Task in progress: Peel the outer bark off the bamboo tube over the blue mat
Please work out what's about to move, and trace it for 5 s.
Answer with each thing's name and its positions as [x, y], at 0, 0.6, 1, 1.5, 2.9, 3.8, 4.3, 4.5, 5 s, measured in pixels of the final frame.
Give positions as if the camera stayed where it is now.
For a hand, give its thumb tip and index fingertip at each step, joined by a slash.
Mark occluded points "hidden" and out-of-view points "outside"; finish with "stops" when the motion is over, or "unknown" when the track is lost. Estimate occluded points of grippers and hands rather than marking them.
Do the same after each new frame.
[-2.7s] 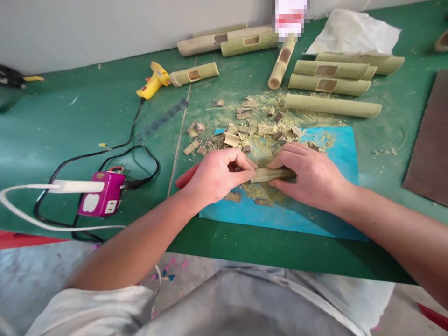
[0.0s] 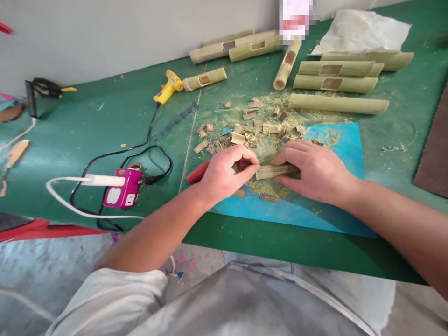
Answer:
small dark piece of sandpaper: [246, 165] [243, 168] [243, 169] [248, 167] [256, 170] [254, 167] [255, 168] [256, 169] [249, 166]

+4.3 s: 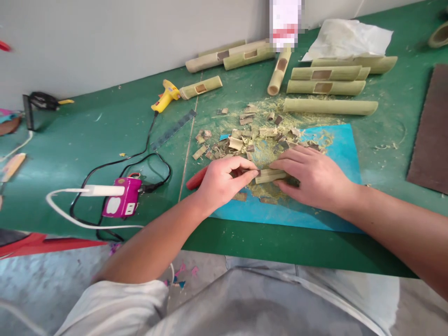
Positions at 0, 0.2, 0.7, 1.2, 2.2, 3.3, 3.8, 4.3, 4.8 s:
left hand: [257, 173]/[257, 174] [258, 177]/[259, 172] [257, 170]/[257, 169] [257, 167]/[263, 163] [263, 170]/[265, 170] [263, 171]/[265, 171] [263, 172]/[266, 170] [265, 172]/[269, 168] [264, 170]/[266, 166]
right hand: [278, 179]/[271, 172] [278, 180]/[273, 171] [277, 176]/[280, 175] [283, 183]/[283, 179] [277, 183]/[278, 177] [278, 182]/[279, 180] [278, 183]/[278, 179] [280, 182]/[280, 176] [279, 182]/[282, 178]

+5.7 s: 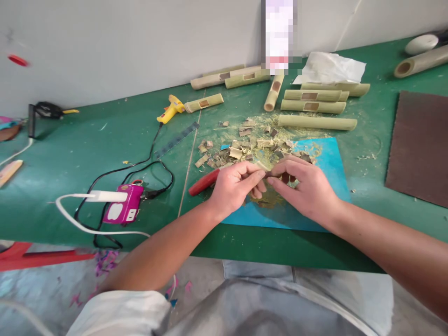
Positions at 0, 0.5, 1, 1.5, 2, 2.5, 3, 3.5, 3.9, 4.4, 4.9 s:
small dark piece of sandpaper: [265, 174] [261, 168] [248, 165] [250, 164] [250, 164] [250, 166] [251, 168] hidden hidden hidden hidden
left hand: [266, 173]/[264, 182] [259, 169]/[256, 176] [256, 164]/[259, 160] [255, 166]/[258, 162] [257, 166]/[262, 162] [258, 168]/[264, 162] [257, 166]/[262, 161] [262, 172]/[267, 167] [262, 172]/[265, 167] [264, 176]/[268, 170] [263, 176]/[266, 172]
right hand: [273, 180]/[272, 182] [275, 177]/[275, 174] [280, 180]/[279, 174] [278, 184]/[281, 174] [279, 188]/[285, 185] stops

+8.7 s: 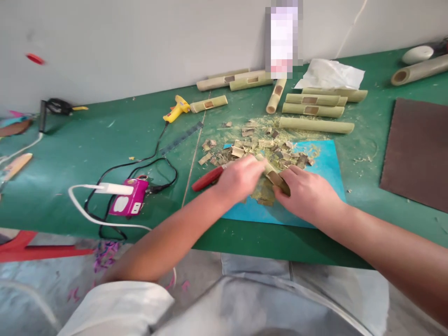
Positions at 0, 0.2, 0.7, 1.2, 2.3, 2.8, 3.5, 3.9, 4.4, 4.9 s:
left hand: [263, 169]/[266, 165] [263, 168]/[266, 163] [264, 171]/[268, 167] [263, 170]/[266, 166] [265, 173]/[269, 167] [264, 171]/[268, 165] [264, 169]/[267, 165] [267, 179]/[274, 171] stops

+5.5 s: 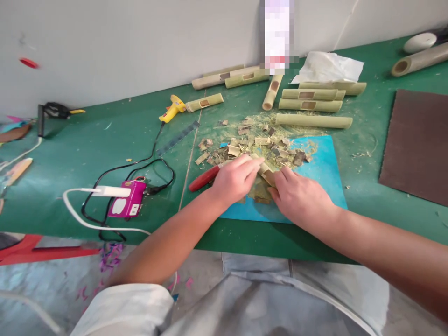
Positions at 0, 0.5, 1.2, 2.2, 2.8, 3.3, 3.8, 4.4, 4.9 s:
left hand: [259, 168]/[265, 161] [249, 162]/[256, 155] [247, 160]/[254, 153] [255, 167]/[261, 159] [257, 169]/[263, 160] [256, 170]/[263, 161] [253, 165]/[258, 157] [256, 169]/[262, 160] [257, 170]/[263, 161]
right hand: [276, 186]/[276, 184] [276, 184]/[280, 179] [276, 183]/[283, 183] [279, 184]/[290, 188] stops

